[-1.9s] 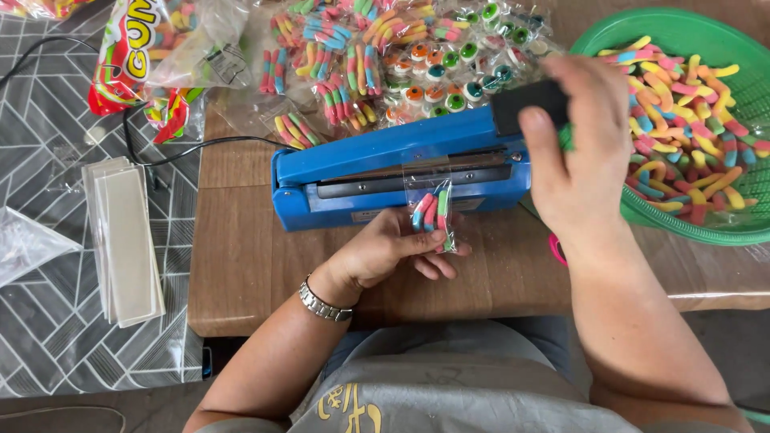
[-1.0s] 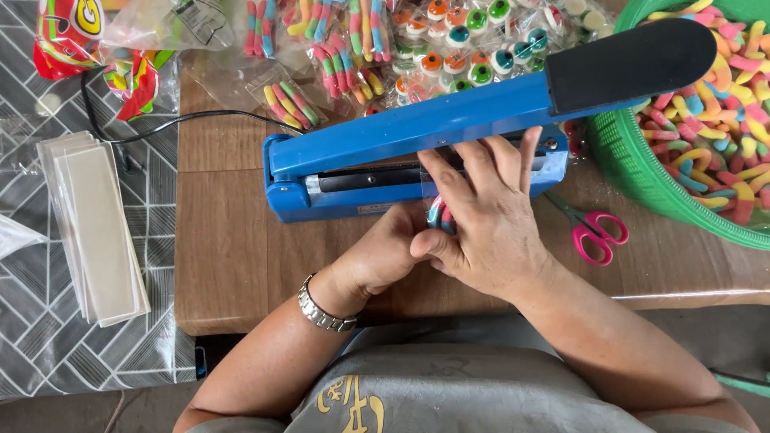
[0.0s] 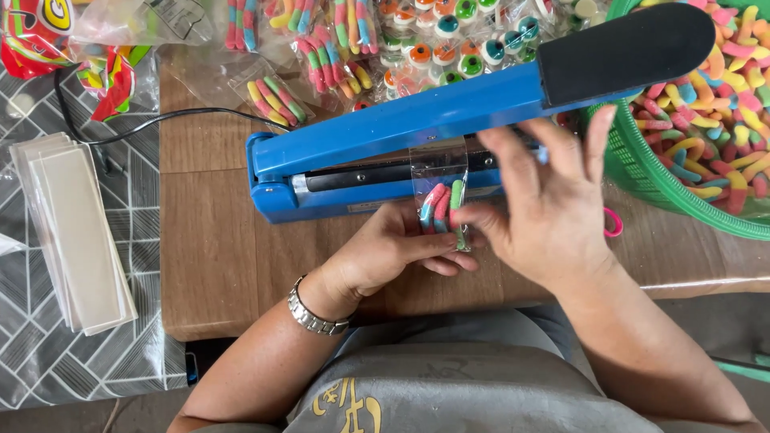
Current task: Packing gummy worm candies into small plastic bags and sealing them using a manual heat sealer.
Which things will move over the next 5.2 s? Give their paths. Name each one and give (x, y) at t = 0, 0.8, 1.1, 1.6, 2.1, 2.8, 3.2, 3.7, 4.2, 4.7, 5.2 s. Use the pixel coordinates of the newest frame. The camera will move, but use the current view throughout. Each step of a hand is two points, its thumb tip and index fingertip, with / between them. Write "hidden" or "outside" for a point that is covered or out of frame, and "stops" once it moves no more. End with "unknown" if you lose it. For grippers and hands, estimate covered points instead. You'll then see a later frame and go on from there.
clear bag with gummy worms: (442, 196) (442, 196) (449, 200) (485, 223) (472, 261) (464, 253) stops
bunch of three orange-yellow gummy worms: hidden hidden hidden hidden hidden hidden hidden hidden hidden (716, 72) (734, 89)
left hand: (459, 242)/(472, 228) (459, 237)/(474, 223) (463, 243)/(476, 232) (479, 266)/(489, 254) (455, 235)/(452, 225) (459, 229)/(456, 217) (455, 223)/(449, 215) (457, 223)/(452, 211) (456, 219)/(454, 205) (452, 215)/(450, 209) (455, 223)/(451, 211)
right hand: (456, 214)/(496, 127) (461, 145)/(469, 147) (480, 160)/(485, 163) (489, 215)/(494, 209) (468, 219)/(475, 214) (697, 75)/(734, 62) (720, 75)/(746, 69) (701, 58)/(715, 61) (702, 79)/(718, 62) (711, 85)/(723, 62) (745, 93)/(745, 83)

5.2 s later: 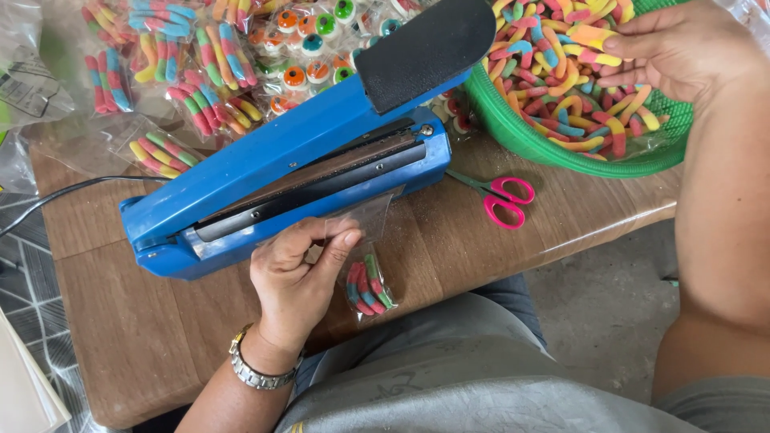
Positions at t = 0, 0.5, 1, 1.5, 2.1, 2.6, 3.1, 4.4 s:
clear bag with gummy worms: (368, 265) (348, 263) (348, 271) (350, 277) (351, 277) (345, 268) (334, 275) (349, 275)
bunch of three orange-yellow gummy worms: (596, 43) (547, 127) (418, 184) (393, 203) (366, 214) (338, 221) (337, 224) (343, 230)
left hand: (357, 236)/(350, 226) (345, 231)/(348, 228) (360, 240)/(354, 232) (368, 245)/(359, 219) (366, 246)/(360, 216) (349, 239)/(326, 224) (335, 236)/(318, 236) (358, 237)/(343, 214)
right hand: (604, 45)/(604, 36) (568, 110)/(550, 77) (435, 195)/(424, 161) (397, 204)/(387, 185) (366, 219)/(359, 203) (347, 217)/(345, 207) (331, 242)/(330, 213) (357, 218)/(357, 207)

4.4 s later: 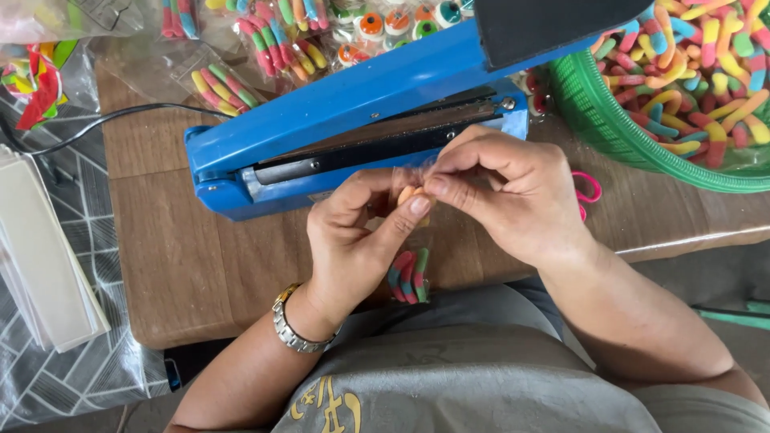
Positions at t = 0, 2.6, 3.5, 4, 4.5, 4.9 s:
blue heat sealer: (361, 120) (353, 152) (352, 154) (352, 155) (359, 146) (365, 141)
clear bag with gummy worms: (410, 247) (414, 209) stops
bunch of three orange-yellow gummy worms: (411, 198) (411, 179) stops
left hand: (426, 209)/(414, 182) (437, 218)/(437, 223) (440, 224)/(438, 227) (439, 224)/(438, 227) (438, 224)/(439, 227) (437, 217)/(437, 225)
right hand: (430, 188)/(431, 177) (446, 24)/(464, 35) (445, 31)/(468, 38) (446, 29)/(477, 47) outside/(517, 37) (559, 63)/outside

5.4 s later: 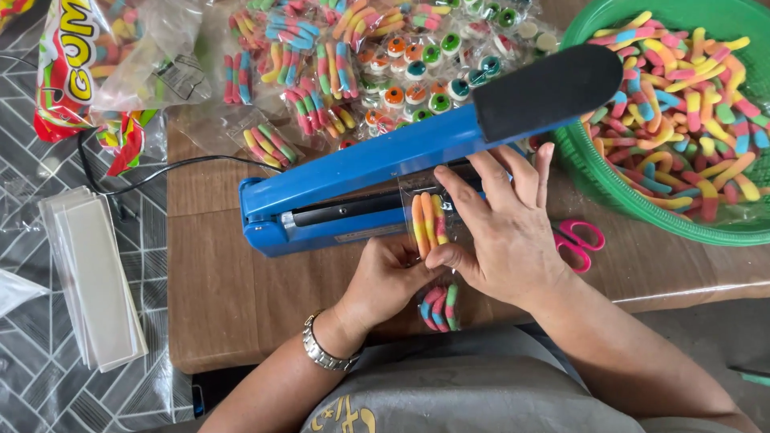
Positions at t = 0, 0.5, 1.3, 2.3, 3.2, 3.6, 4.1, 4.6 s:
clear bag with gummy worms: (433, 247) (431, 246) (432, 250) (453, 248) (466, 265) (468, 272) stops
bunch of three orange-yellow gummy worms: (428, 223) (425, 222) (430, 223) (455, 219) (472, 240) (474, 243) stops
pink-handled scissors: (570, 241) (570, 241) (570, 241) (561, 281) (528, 313) (511, 306) (503, 303) (499, 304)
left hand: (448, 261)/(443, 268) (441, 260)/(416, 279) (449, 256)/(438, 270) (457, 286)/(471, 231) (464, 302)/(488, 246) (467, 302)/(489, 250) (468, 303)/(488, 253) (470, 307)/(491, 254)
right hand: (430, 263)/(441, 172) (408, 259)/(395, 176) (443, 184)/(441, 186) (572, 306)/(564, 276) (538, 333)/(517, 304) (521, 342)/(498, 296) (507, 335)/(489, 293) (503, 334)/(486, 295)

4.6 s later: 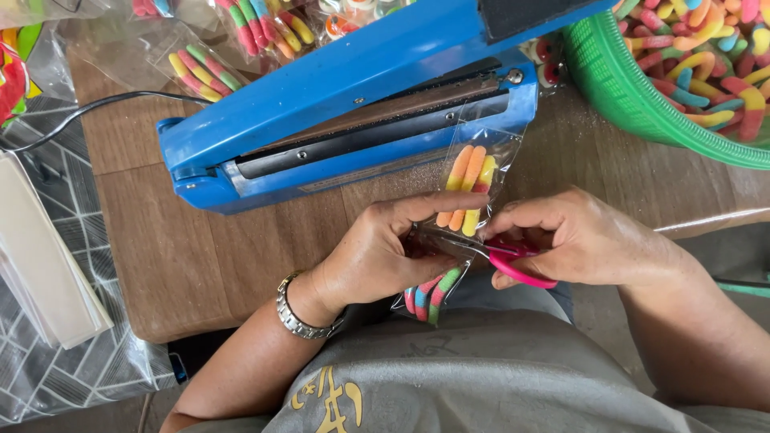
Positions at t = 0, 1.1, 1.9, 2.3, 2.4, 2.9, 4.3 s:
clear bag with gummy worms: (456, 221) outside hidden hidden hidden hidden hidden
bunch of three orange-yellow gummy worms: (466, 188) outside hidden hidden hidden hidden hidden
pink-handled scissors: (493, 254) (565, 160) stops
empty clear plastic bag: hidden hidden outside (2, 217) (2, 218) outside outside
right hand: (497, 287)/(478, 244) (547, 222)/(546, 211) (485, 226)/(485, 221) (483, 229)/(480, 222) (485, 231)/(482, 222) (484, 234)/(483, 226) (473, 250)/(471, 244)

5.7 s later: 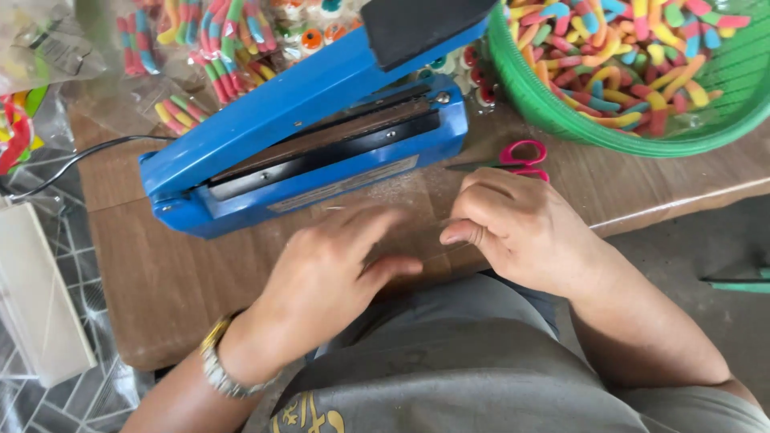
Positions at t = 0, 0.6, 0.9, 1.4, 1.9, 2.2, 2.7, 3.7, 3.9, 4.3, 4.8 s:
empty clear plastic bag: (415, 223) (431, 207) (419, 209) (423, 210) (420, 211) (416, 210) (423, 207) (423, 204) (431, 198) (429, 200) (426, 211)
pair of yellow-orange gummy worms: hidden hidden hidden hidden (613, 67) (573, 105) (451, 174) (446, 198) (471, 162) (529, 167) (500, 174)
left hand: (416, 262)/(397, 220) (431, 182)/(432, 184) (430, 180)/(425, 189) (437, 189)/(430, 189) (436, 190)/(430, 192) (427, 187)/(434, 184) (438, 192)/(438, 183) (430, 185)/(433, 183) (430, 184)/(432, 190) (431, 191)/(439, 190) (433, 199)/(440, 205)
right hand: (444, 226)/(467, 227) (620, 61)/(613, 40) (611, 61)/(612, 39) (635, 34)/(635, 25) (624, 80)/(618, 60) (569, 93)/(573, 83) (452, 178)/(443, 148) (457, 197)/(441, 184) (490, 176)/(480, 152) (551, 161)/(566, 138) (516, 169)/(522, 150)

